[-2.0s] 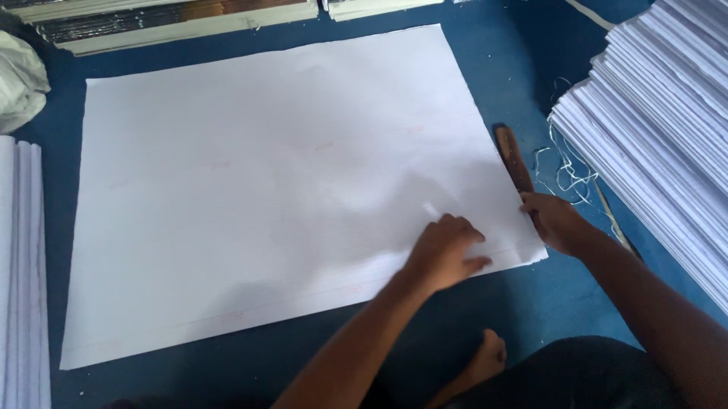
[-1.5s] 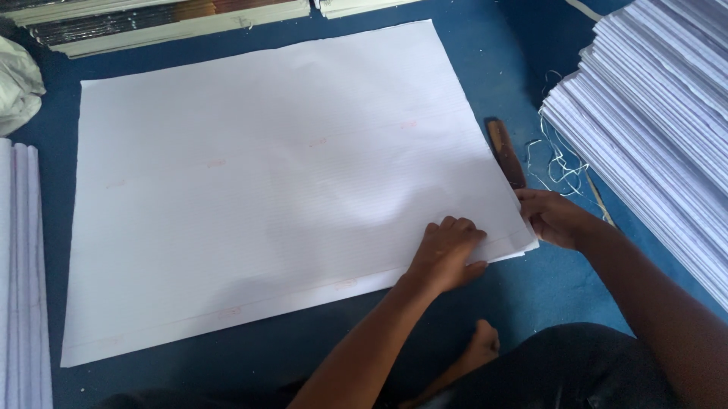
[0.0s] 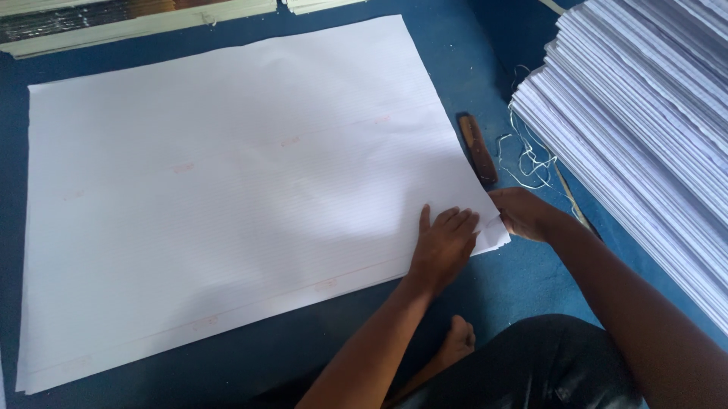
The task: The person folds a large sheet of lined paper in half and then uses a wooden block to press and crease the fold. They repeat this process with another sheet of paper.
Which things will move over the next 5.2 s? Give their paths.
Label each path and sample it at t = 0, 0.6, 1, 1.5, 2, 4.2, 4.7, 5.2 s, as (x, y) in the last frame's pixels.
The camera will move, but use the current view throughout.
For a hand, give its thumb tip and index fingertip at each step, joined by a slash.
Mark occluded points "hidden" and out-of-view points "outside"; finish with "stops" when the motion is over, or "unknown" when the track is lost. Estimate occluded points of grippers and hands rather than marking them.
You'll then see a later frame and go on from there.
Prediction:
bunch of large white lined paper sheets: (250, 182) (254, 180) (254, 179) (252, 181) (252, 180) (267, 175) (265, 172) (267, 167)
left hand: (475, 234)/(475, 215) (487, 249)/(476, 219) (477, 248)/(472, 227) (485, 247)/(479, 242) (487, 253)/(482, 235) (203, 285)/(178, 285) (84, 323)/(53, 309) (75, 311)/(82, 312)
right hand: (487, 196)/(476, 206) (496, 205)/(476, 203) (498, 208)/(478, 204) (499, 210)/(476, 204) (501, 202)/(485, 207) (491, 196)/(496, 191) (482, 202)/(489, 205) (473, 198)/(483, 199)

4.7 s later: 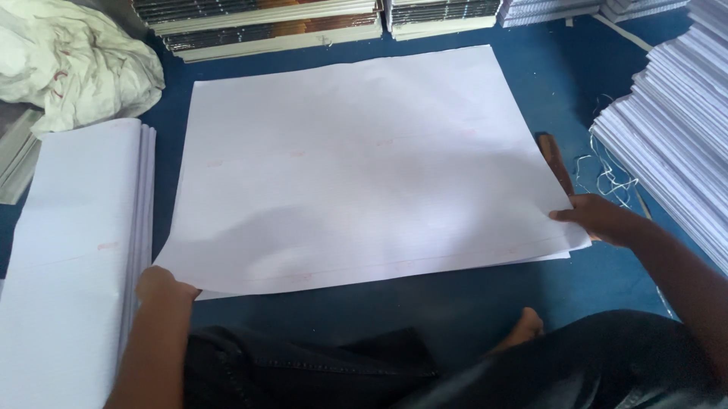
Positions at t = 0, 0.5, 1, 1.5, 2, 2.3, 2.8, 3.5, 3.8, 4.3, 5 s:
left hand: (205, 265)/(184, 250) (195, 257)/(195, 261) (194, 263)/(199, 266) (210, 268)/(210, 275) (198, 276)/(211, 281) (206, 275)/(212, 282) (204, 276)/(212, 284) (195, 282)/(176, 276) (178, 288)/(159, 280) (178, 295)/(171, 287) (166, 271)/(161, 267)
right hand: (553, 214)/(558, 221) (544, 210)/(553, 214) (544, 214)/(550, 218) (544, 212)/(552, 215) (547, 215)/(551, 217) (547, 215)/(552, 217) (547, 221)/(555, 217) (548, 219)/(550, 205) (547, 220)/(552, 208) (544, 210)/(549, 192) (547, 217)/(547, 188)

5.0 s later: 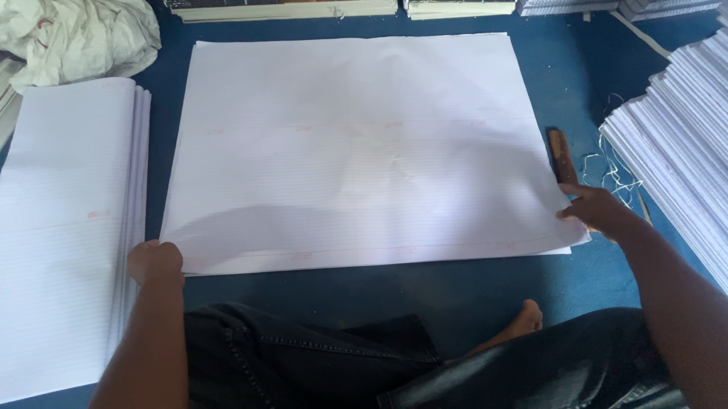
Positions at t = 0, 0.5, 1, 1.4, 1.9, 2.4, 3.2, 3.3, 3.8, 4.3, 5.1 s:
left hand: (164, 249)/(158, 244) (166, 250)/(157, 251) (166, 252)/(161, 249) (164, 253)/(160, 249) (164, 252)/(159, 248) (164, 254)/(162, 249) (165, 251)/(160, 247) (165, 252)/(162, 247) (167, 253)/(166, 248) (167, 251)/(162, 246) (177, 222)/(158, 220)
right hand: (558, 217)/(559, 188) (560, 206)/(563, 196) (552, 207)/(558, 187) (552, 206)/(561, 197) (549, 212)/(562, 202) (549, 207)/(574, 211) (552, 204)/(558, 204) (552, 203)/(561, 205) (556, 207)/(559, 203) (555, 201)/(561, 200) (543, 189)/(555, 175)

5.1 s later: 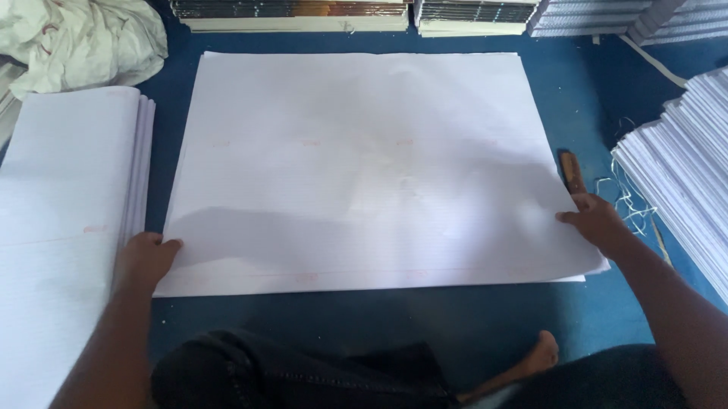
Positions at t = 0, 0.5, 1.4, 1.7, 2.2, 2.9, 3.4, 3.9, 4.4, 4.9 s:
bunch of large white lined paper sheets: (371, 161) (368, 158) (368, 158) (368, 158) (373, 159) (377, 157) (374, 157) (378, 152) (383, 132) (384, 54)
left hand: (178, 242)/(159, 240) (182, 207)/(166, 206) (183, 197)/(172, 182) (189, 175)/(168, 165) (202, 142)/(194, 149) (210, 138)/(201, 143) (214, 120)/(196, 124) (214, 106)/(201, 107) (213, 69)/(203, 67) (152, 0)/(145, 12)
right hand: (557, 216)/(569, 201) (547, 202)/(572, 172) (557, 190)/(568, 167) (552, 171)/(550, 153) (534, 134)/(546, 136) (515, 127)/(530, 124) (520, 124)/(534, 121) (517, 108)/(532, 102) (529, 63)/(551, 57) outside

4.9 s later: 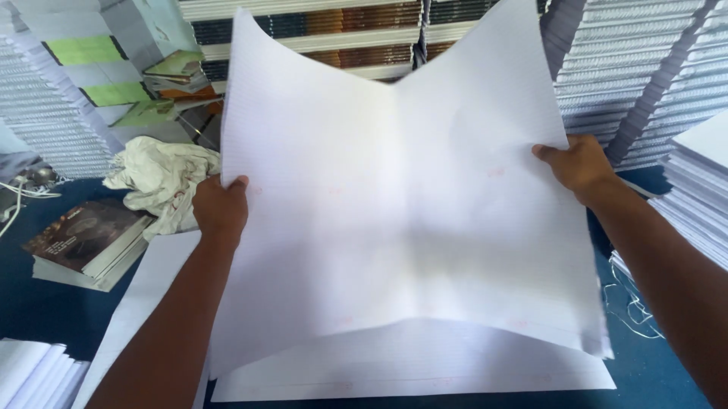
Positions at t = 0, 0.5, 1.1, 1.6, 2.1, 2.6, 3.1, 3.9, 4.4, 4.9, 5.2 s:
bunch of large white lined paper sheets: (400, 202) (396, 139) (402, 154) (397, 126) (410, 172) (411, 160) (416, 233) (406, 269) (409, 271) (406, 275) (406, 276)
left hand: (244, 180)/(238, 185) (238, 218)/(231, 207) (252, 247)/(251, 242) (243, 232)/(244, 228) (263, 260)/(266, 254) (232, 210)/(233, 232) (217, 195)/(212, 209) (253, 259)/(238, 257) (265, 271)/(240, 258) (247, 288)/(236, 285) (242, 303)/(234, 299)
right hand: (536, 148)/(545, 147) (550, 177)/(559, 175) (562, 206)/(563, 207) (575, 187)/(570, 193) (557, 208)/(560, 206) (586, 176)/(582, 171) (570, 165)/(581, 168) (546, 244)/(561, 241) (559, 254)/(562, 261) (572, 277)/(588, 287) (583, 296)/(601, 306)

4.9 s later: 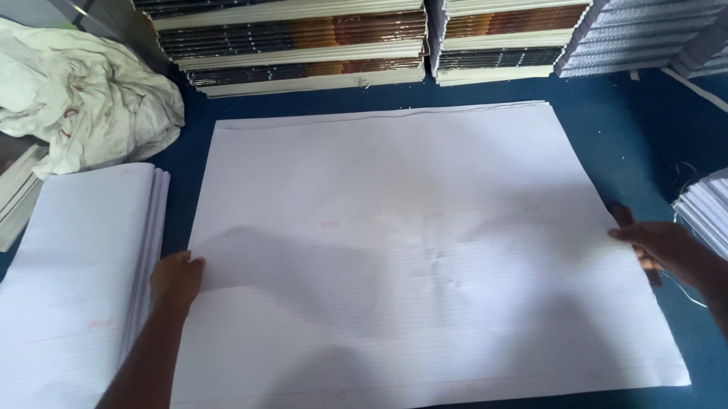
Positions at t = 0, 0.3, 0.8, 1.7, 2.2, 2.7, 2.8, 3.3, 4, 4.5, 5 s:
bunch of large white lined paper sheets: (404, 239) (404, 242) (439, 239) (415, 250) (414, 253) (381, 256) (377, 254) (382, 251) (375, 248) (353, 252) (353, 250)
left hand: (200, 261)/(187, 255) (196, 283)/(185, 275) (223, 271)/(213, 262) (253, 273)/(249, 272) (266, 272)/(271, 265) (279, 235)/(274, 263) (284, 233)/(275, 264) (292, 259)/(279, 256) (280, 262)/(269, 261) (260, 268)/(257, 266) (263, 263)/(252, 261)
right hand: (611, 237)/(625, 248) (620, 261)/(638, 271) (667, 234)/(667, 249) (458, 240)/(462, 248) (375, 266)/(379, 271) (293, 271)/(301, 280) (290, 272)/(296, 281) (292, 270)/(308, 281) (461, 216)/(458, 233) (440, 221)/(440, 226) (440, 223)/(445, 217)

